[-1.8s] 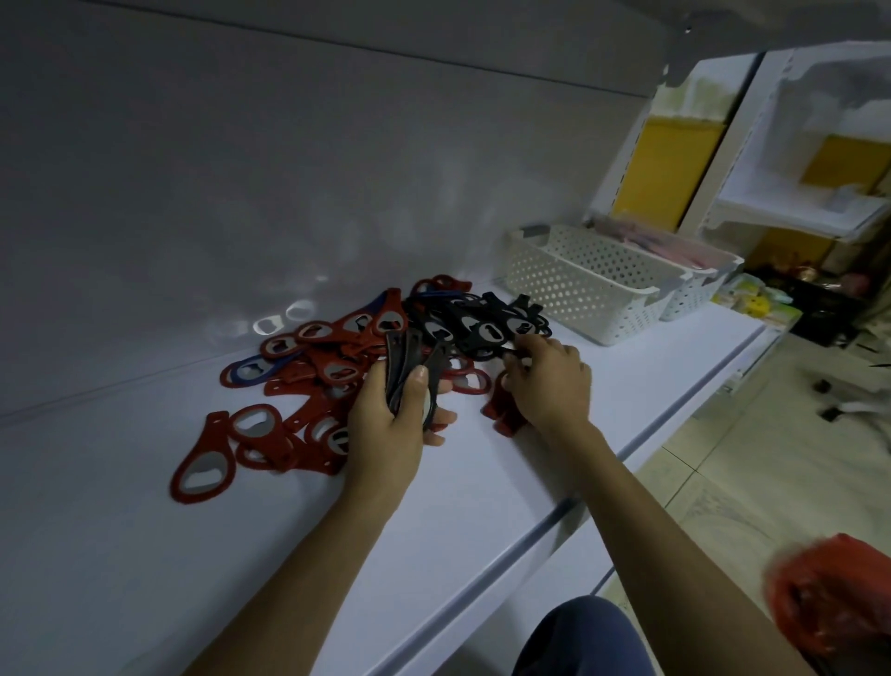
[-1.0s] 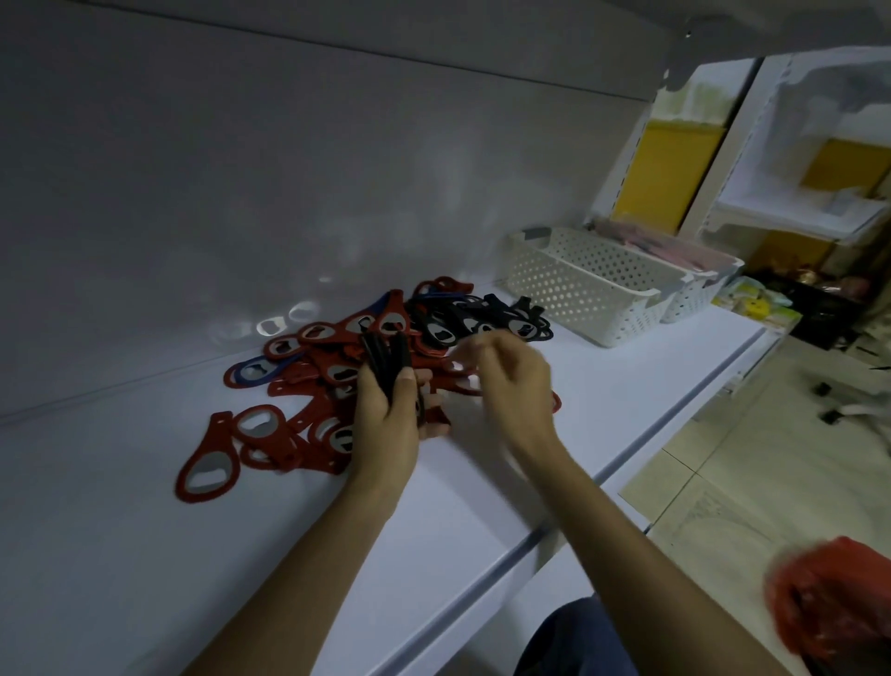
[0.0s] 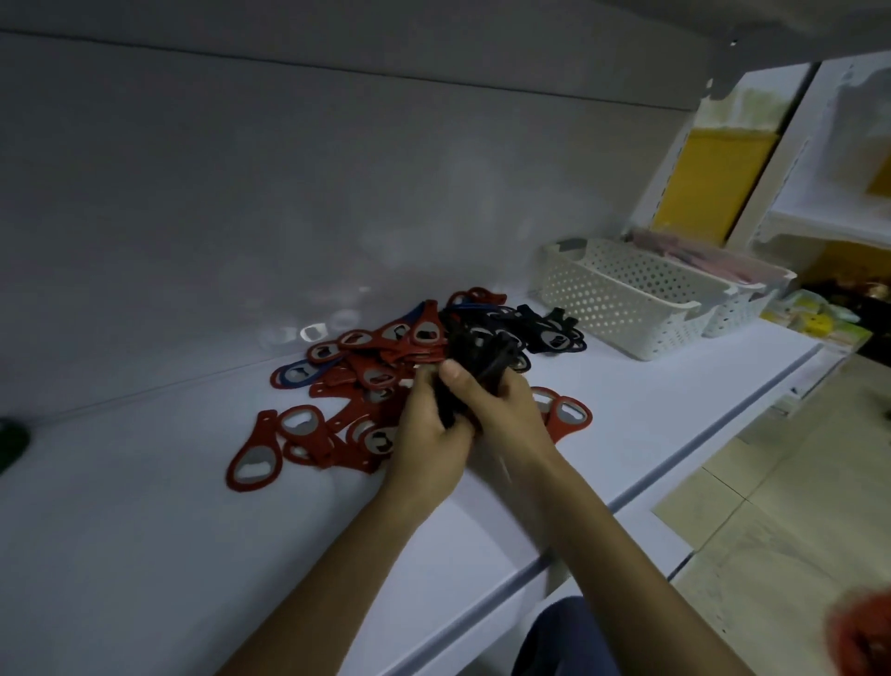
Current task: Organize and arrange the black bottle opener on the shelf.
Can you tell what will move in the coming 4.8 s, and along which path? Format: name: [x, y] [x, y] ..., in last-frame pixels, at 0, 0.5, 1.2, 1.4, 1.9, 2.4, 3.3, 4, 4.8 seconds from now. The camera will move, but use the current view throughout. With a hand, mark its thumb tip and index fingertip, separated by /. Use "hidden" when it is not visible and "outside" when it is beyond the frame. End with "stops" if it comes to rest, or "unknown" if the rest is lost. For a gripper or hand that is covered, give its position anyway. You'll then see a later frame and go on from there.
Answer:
stack of black bottle openers: [473, 368] [140, 475] outside outside outside outside outside outside outside
left hand: [471, 398]/[470, 359] [48, 491]/[156, 436] outside outside outside outside outside outside outside
right hand: [441, 363]/[439, 365] [60, 452]/[46, 465] outside outside outside outside outside outside outside

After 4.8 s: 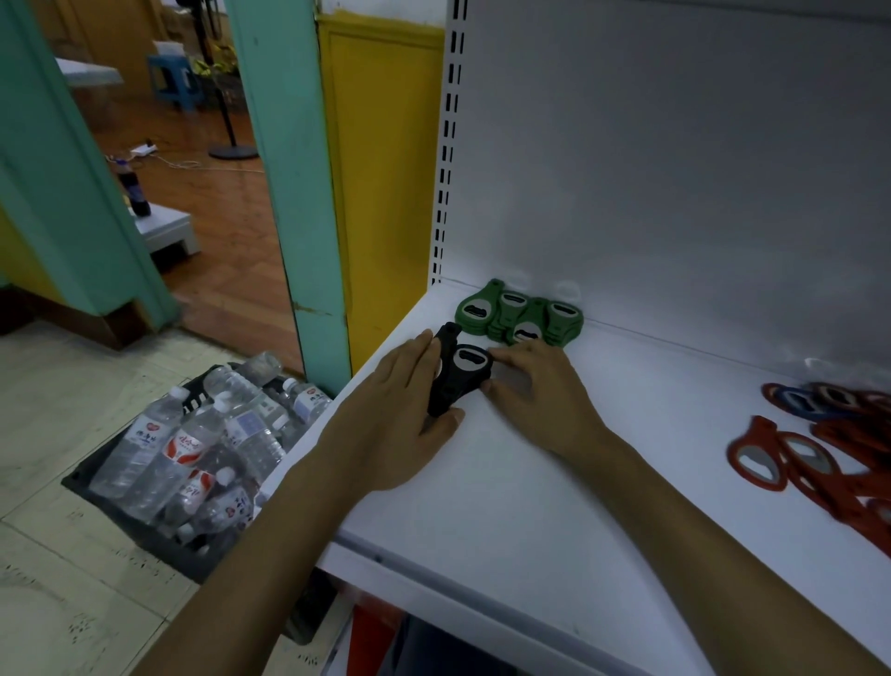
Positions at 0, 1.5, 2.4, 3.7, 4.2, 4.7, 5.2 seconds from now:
left hand: [462, 402]/[438, 327] outside outside outside outside outside outside
right hand: [482, 376]/[482, 347] outside outside outside outside outside outside

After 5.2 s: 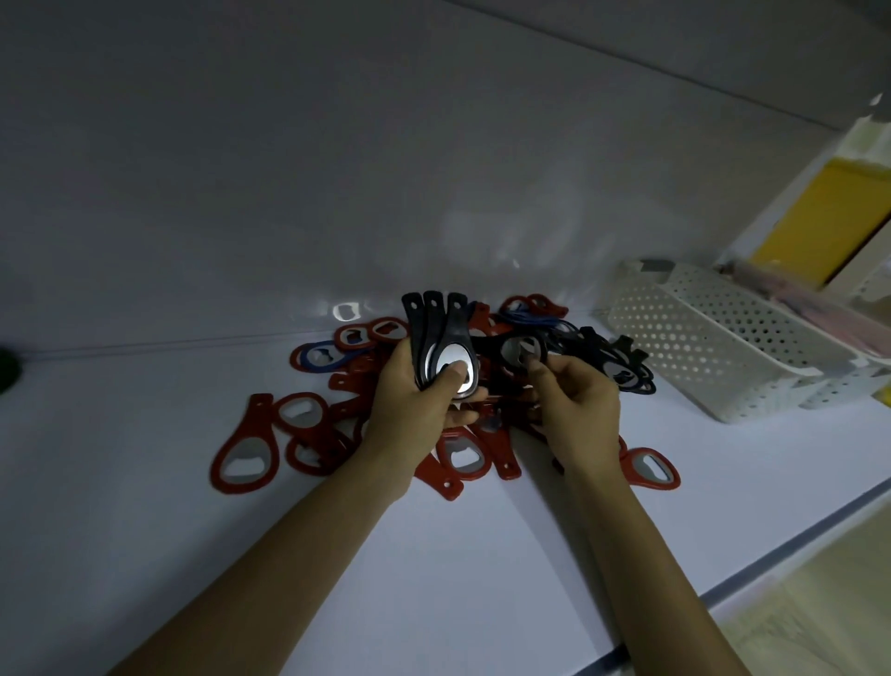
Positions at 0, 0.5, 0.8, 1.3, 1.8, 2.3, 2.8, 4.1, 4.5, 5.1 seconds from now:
stack of black bottle openers: [441, 344] [444, 344] [435, 334] [454, 352] [486, 366] [398, 383] outside outside outside hidden
left hand: [465, 363]/[454, 330] [462, 339]/[465, 327] [465, 360]/[453, 326] [488, 382]/[465, 344] [503, 391]/[482, 344] [307, 378]/[359, 367] outside outside outside [485, 512]/[492, 401]
right hand: [539, 359]/[523, 366] [526, 360]/[517, 333] [498, 385]/[478, 361] [563, 346]/[564, 334] [523, 350]/[557, 313] [359, 328]/[339, 339] outside outside outside [536, 455]/[542, 499]

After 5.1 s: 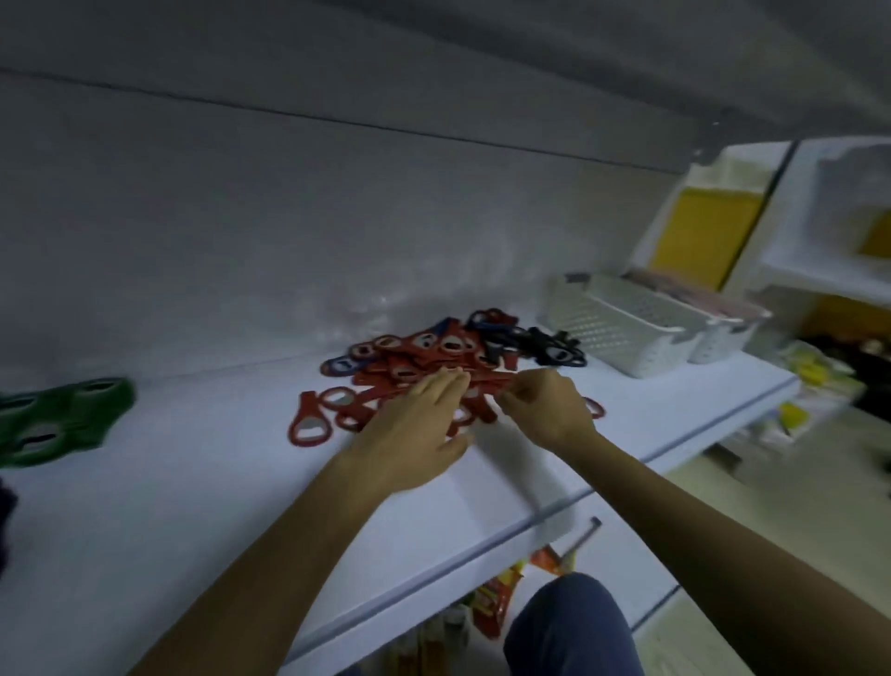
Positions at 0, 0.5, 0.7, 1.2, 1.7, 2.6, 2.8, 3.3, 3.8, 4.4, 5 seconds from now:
stack of black bottle openers: hidden hidden hidden hidden hidden hidden hidden [524, 345] [500, 332] [513, 333] [517, 335]
left hand: [475, 424]/[469, 359] [552, 382]/[539, 346] [552, 382]/[538, 345] [543, 394]/[533, 364] [559, 393]/[519, 355] [537, 376]/[533, 369] [544, 370]/[544, 365] [523, 336]/[535, 337] [498, 322]/[509, 317] [531, 322]/[524, 319] [520, 327]/[515, 318]
right hand: [502, 393]/[509, 416] [584, 375]/[580, 374] [564, 366]/[564, 353] [552, 369]/[547, 348] [548, 362]/[544, 344] [561, 349]/[547, 351] [564, 345]/[548, 347] [558, 351]/[545, 337] [529, 341]/[536, 337] [541, 331]/[536, 336] [544, 347]/[541, 344]

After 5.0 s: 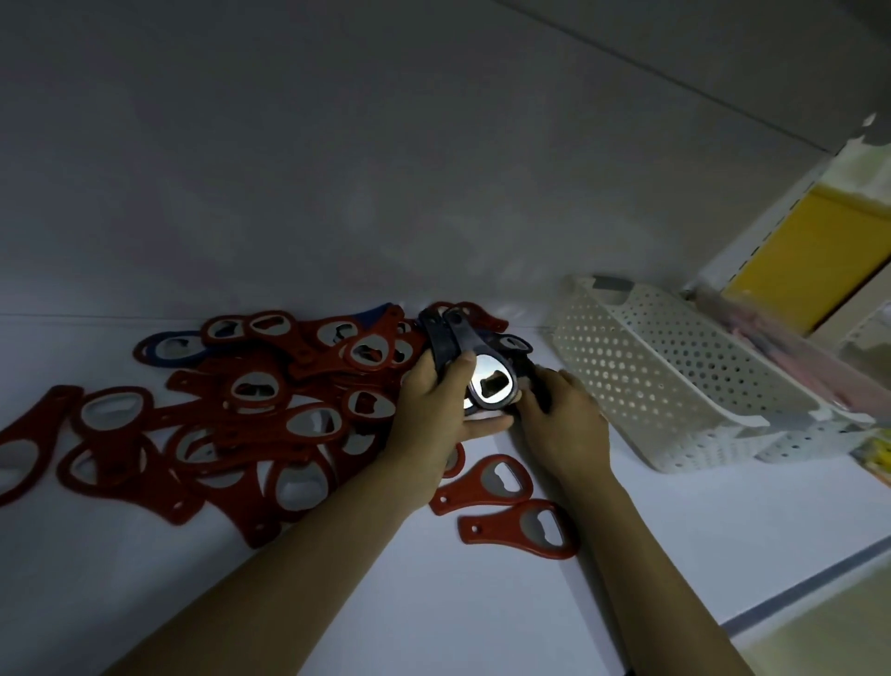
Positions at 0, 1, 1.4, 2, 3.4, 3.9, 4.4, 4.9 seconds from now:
stack of black bottle openers: [471, 362] [478, 361] [469, 366] [463, 364] [463, 367] [461, 350] [494, 359] [104, 507]
left hand: [476, 352]/[477, 332] [497, 387]/[500, 340] [489, 365]/[495, 344] [475, 348]/[486, 344] [470, 348]/[473, 337] [492, 359]/[470, 319] [509, 379]/[484, 341] [50, 450]/[151, 416]
right hand: [522, 384]/[523, 374] [539, 369]/[531, 363] [514, 390]/[507, 388] [527, 377]/[527, 372] [551, 358]/[548, 361] [511, 356]/[487, 350] [462, 347]/[453, 339] [64, 375]/outside

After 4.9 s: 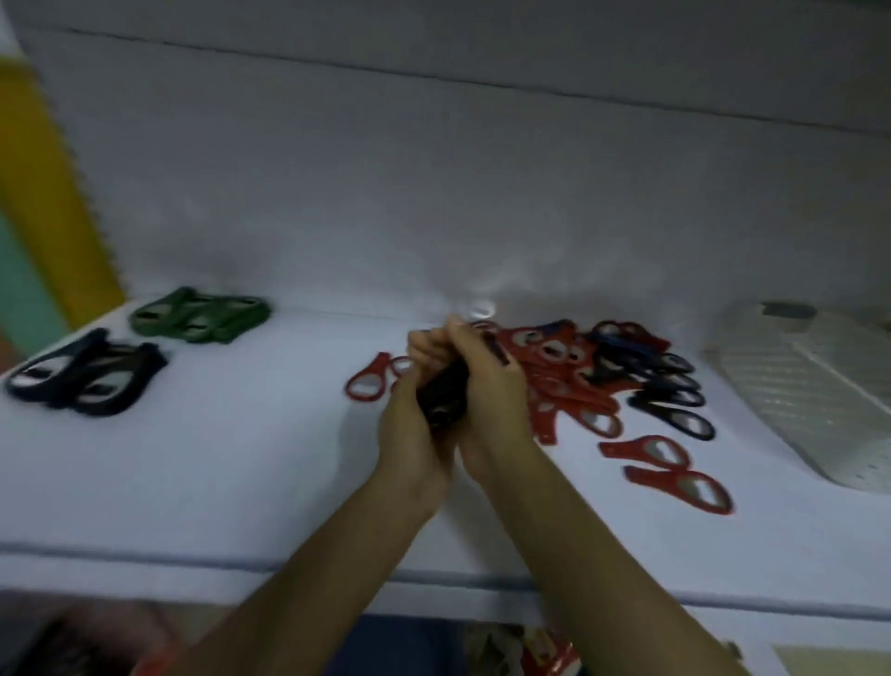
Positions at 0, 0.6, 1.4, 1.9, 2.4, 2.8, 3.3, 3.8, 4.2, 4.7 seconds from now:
stack of black bottle openers: [452, 385] [172, 377] [151, 380] [152, 382] [153, 384] [153, 384] hidden hidden hidden hidden
black bottle opener: [675, 418] [675, 418] [675, 418] [675, 418] [675, 418] [675, 418] [688, 418] [620, 355] [627, 359] [591, 347]
black bottle opener: hidden hidden hidden hidden hidden hidden [686, 389] [680, 382] [677, 378] [671, 345]
left hand: [422, 362]/[457, 355] [162, 384]/[176, 368] [137, 401]/[136, 361] [138, 409]/[139, 364] [167, 420]/[145, 359] [578, 421]/[578, 359] [666, 371]/[679, 373] [645, 347]/[649, 354] [641, 360]/[652, 355] [605, 346]/[615, 342]
right hand: [445, 322]/[427, 340] [186, 381]/[183, 371] [167, 385]/[151, 384] [200, 386]/[188, 391] [233, 373]/[203, 372] [604, 381]/[570, 365] [672, 420]/[685, 421] [643, 349]/[632, 380] [674, 385]/[672, 390] [693, 360]/[675, 366]

